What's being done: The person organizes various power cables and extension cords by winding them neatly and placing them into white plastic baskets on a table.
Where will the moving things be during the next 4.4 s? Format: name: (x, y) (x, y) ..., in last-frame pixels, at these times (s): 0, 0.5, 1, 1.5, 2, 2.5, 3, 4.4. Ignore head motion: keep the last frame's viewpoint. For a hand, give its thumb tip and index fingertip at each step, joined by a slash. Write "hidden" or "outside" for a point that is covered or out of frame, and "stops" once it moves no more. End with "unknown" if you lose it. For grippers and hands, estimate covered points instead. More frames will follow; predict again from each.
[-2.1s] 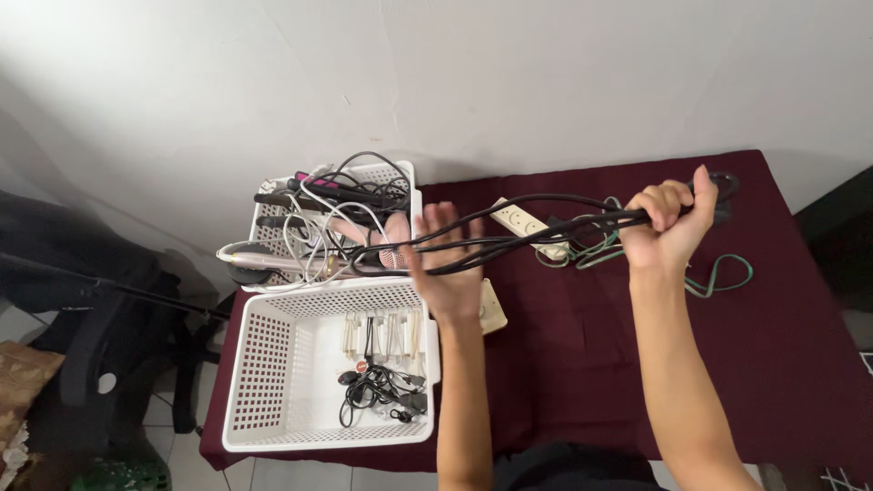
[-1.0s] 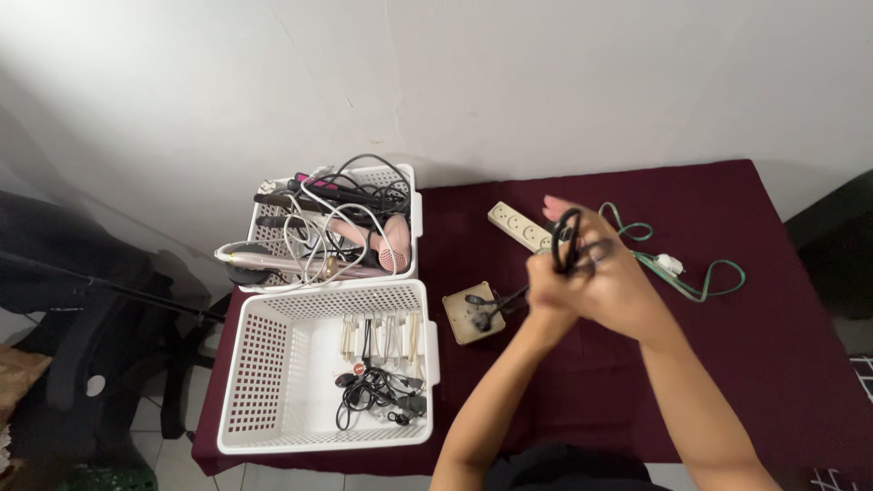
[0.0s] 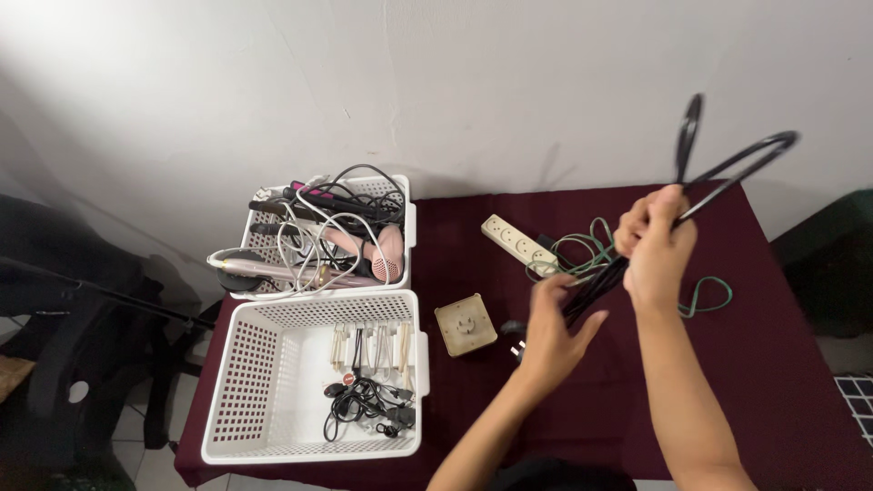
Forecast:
thick black power cable: (621, 266) (623, 270) (616, 299) (568, 262) (564, 261) (571, 261) (578, 271) (559, 304)
left hand: (595, 308)/(562, 283) (515, 250)/(528, 265) (559, 255)/(565, 267) (576, 277)/(567, 256) (560, 270)/(547, 270) (579, 285)/(563, 285) (550, 294)/(563, 305) (533, 307)/(530, 300)
right hand: (676, 188)/(651, 218) (744, 227)/(699, 236) (756, 239)/(677, 211) (558, 255)/(549, 245) (569, 286)/(549, 246) (591, 243)/(566, 241) (619, 231)/(592, 249) (565, 310)/(561, 298)

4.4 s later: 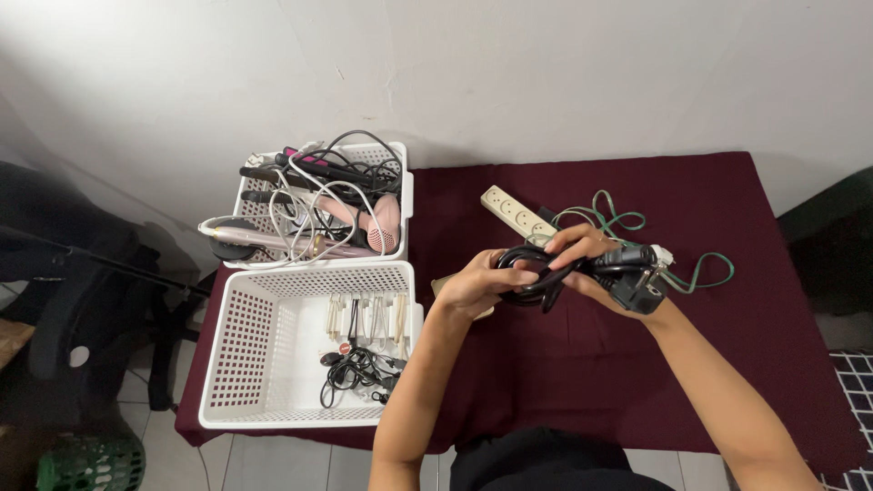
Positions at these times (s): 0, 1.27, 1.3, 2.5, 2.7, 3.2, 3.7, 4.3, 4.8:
thick black power cable: (552, 273) (561, 253) (562, 254) (544, 251) (544, 257) (557, 254) (571, 229) (554, 233) (541, 230)
left hand: (526, 275)/(523, 269) (531, 246)/(538, 237) (531, 244)/(540, 237) (492, 233)/(511, 222) (510, 258)/(522, 249) (537, 255)/(546, 245) (564, 268)/(561, 253) (554, 283)/(550, 279) (541, 253)/(541, 250)
right hand: (558, 278)/(554, 266) (551, 250)/(562, 234) (553, 247)/(565, 232) (536, 240)/(554, 225) (535, 242)/(554, 224) (549, 239)/(559, 226) (583, 173)/(575, 188) (542, 151)/(546, 173) (573, 235)/(502, 254)

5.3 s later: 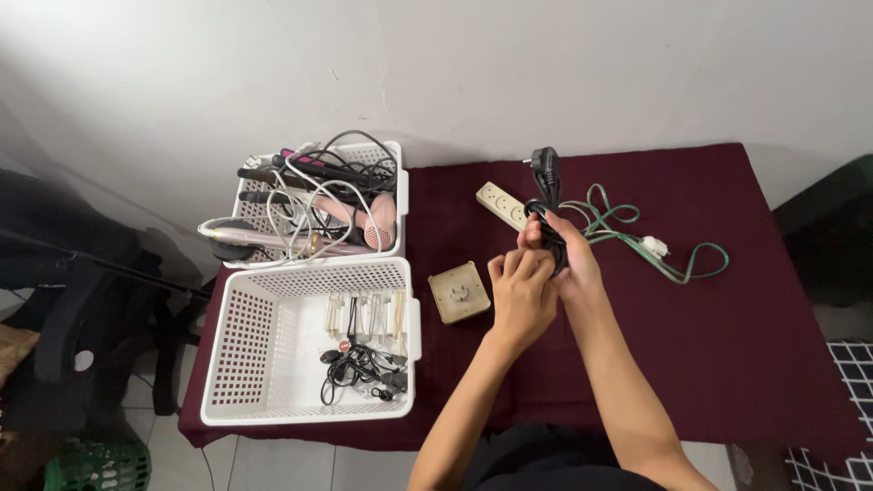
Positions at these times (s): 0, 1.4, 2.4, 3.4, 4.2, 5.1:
thick black power cable: (548, 225) (510, 255) (551, 180) (506, 224) (477, 280) (365, 329)
left hand: (556, 274)/(555, 266) (470, 185)/(484, 216) (471, 168)/(508, 128) (435, 248)/(444, 216) (446, 272)/(439, 262) (487, 320)/(476, 295)
right hand: (551, 214)/(536, 221) (543, 254)/(522, 298) (623, 173)/(579, 163) (596, 220)/(567, 210) (525, 293)/(526, 264) (539, 330)/(533, 308)

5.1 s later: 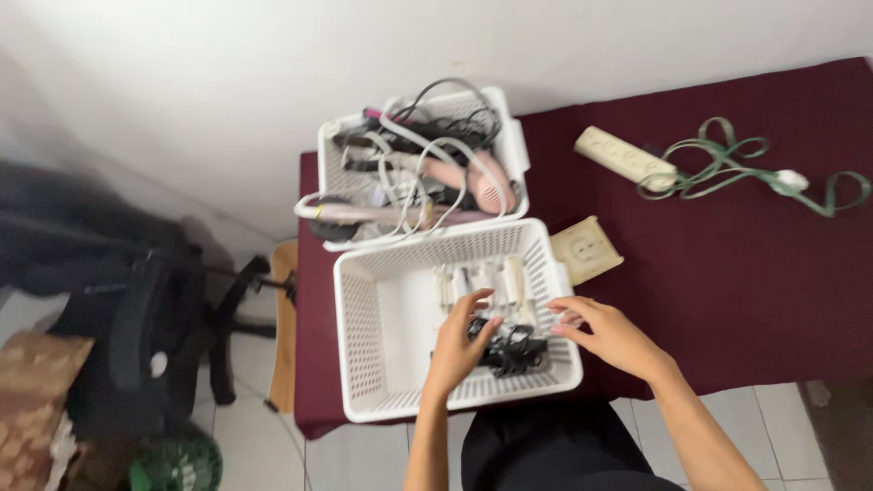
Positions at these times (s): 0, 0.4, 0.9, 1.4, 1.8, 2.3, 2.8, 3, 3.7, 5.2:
cream power strip with green cord: (626, 160) (626, 160) (538, 207) (532, 234) (522, 227) (381, 194) (527, 219) (530, 205) (245, 218) (372, 214)
left hand: (500, 321)/(489, 292) (529, 334)/(520, 310) (490, 313)/(482, 294) (502, 313)/(491, 294) (504, 273)/(504, 263) (397, 236)/(392, 230) (521, 234)/(538, 219) (540, 229)/(541, 210) (258, 247)/(264, 193) (368, 243)/(399, 213)
right hand: (555, 331)/(548, 305) (564, 347)/(560, 331) (540, 244)/(565, 228) (532, 290)/(554, 265) (536, 344)/(558, 293) (645, 239)/(657, 237) (549, 227)/(558, 199) (547, 235)/(558, 208) (648, 219)/(657, 221) (715, 125)/(723, 121)

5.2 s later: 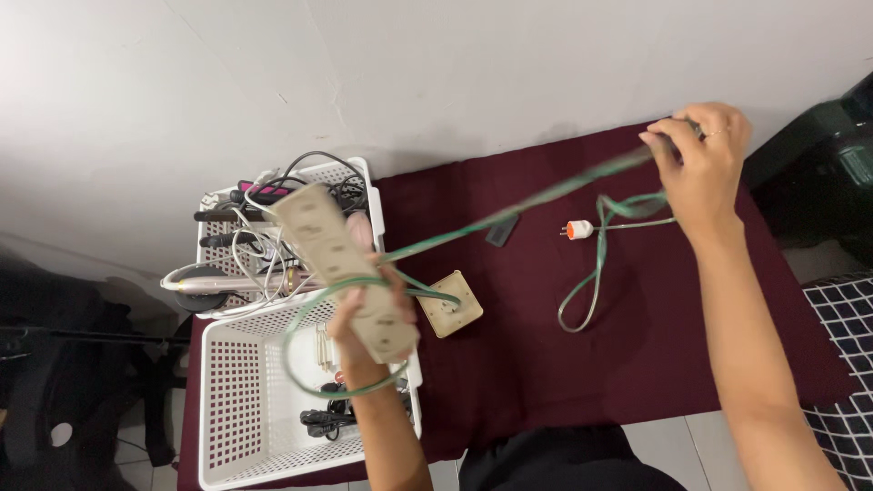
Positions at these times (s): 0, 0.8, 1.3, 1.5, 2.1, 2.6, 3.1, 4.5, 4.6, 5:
cream power strip with green cord: (346, 273) (290, 291) (463, 270) (414, 268) (411, 272) (343, 275) (343, 273) (390, 262) (424, 269) (468, 274)
left hand: (349, 294)/(375, 260) (304, 286)/(312, 270) (494, 282)/(496, 286) (436, 270)/(444, 267) (407, 281)/(432, 264) (356, 298)/(375, 282) (371, 287)/(385, 264) (425, 256)/(403, 225) (457, 261)/(432, 228) (509, 271)/(480, 224)
right hand: (647, 137)/(653, 133) (740, 110)/(736, 107) (614, 241)/(630, 254) (693, 232)/(676, 247) (493, 324)/(504, 330) (596, 264)/(606, 255) (846, 105)/(807, 128) (645, 272)/(661, 226) (600, 306)/(612, 226) (558, 301)/(528, 264)

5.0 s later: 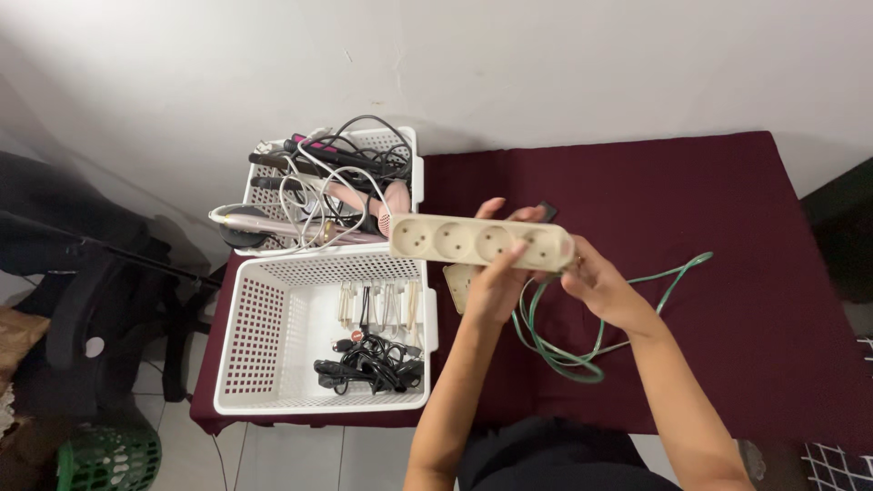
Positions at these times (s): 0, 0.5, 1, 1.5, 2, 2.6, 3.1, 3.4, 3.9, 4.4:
cream power strip with green cord: (482, 243) (401, 250) (444, 257) (470, 249) (484, 236) (513, 256) (510, 247) (475, 240) (466, 250) (521, 281)
left hand: (522, 242)/(501, 196) (426, 242)/(420, 223) (453, 262)/(455, 231) (503, 246)/(483, 216) (516, 252)/(512, 218) (536, 273)/(521, 230) (541, 257)/(518, 221) (514, 233)/(481, 211) (504, 241)/(474, 219) (547, 307)/(541, 264)
right hand: (567, 280)/(542, 245) (674, 239)/(673, 228) (747, 149)/(756, 146) (547, 271)/(555, 252) (632, 278)/(614, 261) (580, 271)/(581, 261) (581, 268)/(569, 277) (564, 284)/(552, 289) (629, 281)/(625, 314) (587, 207)/(602, 233)

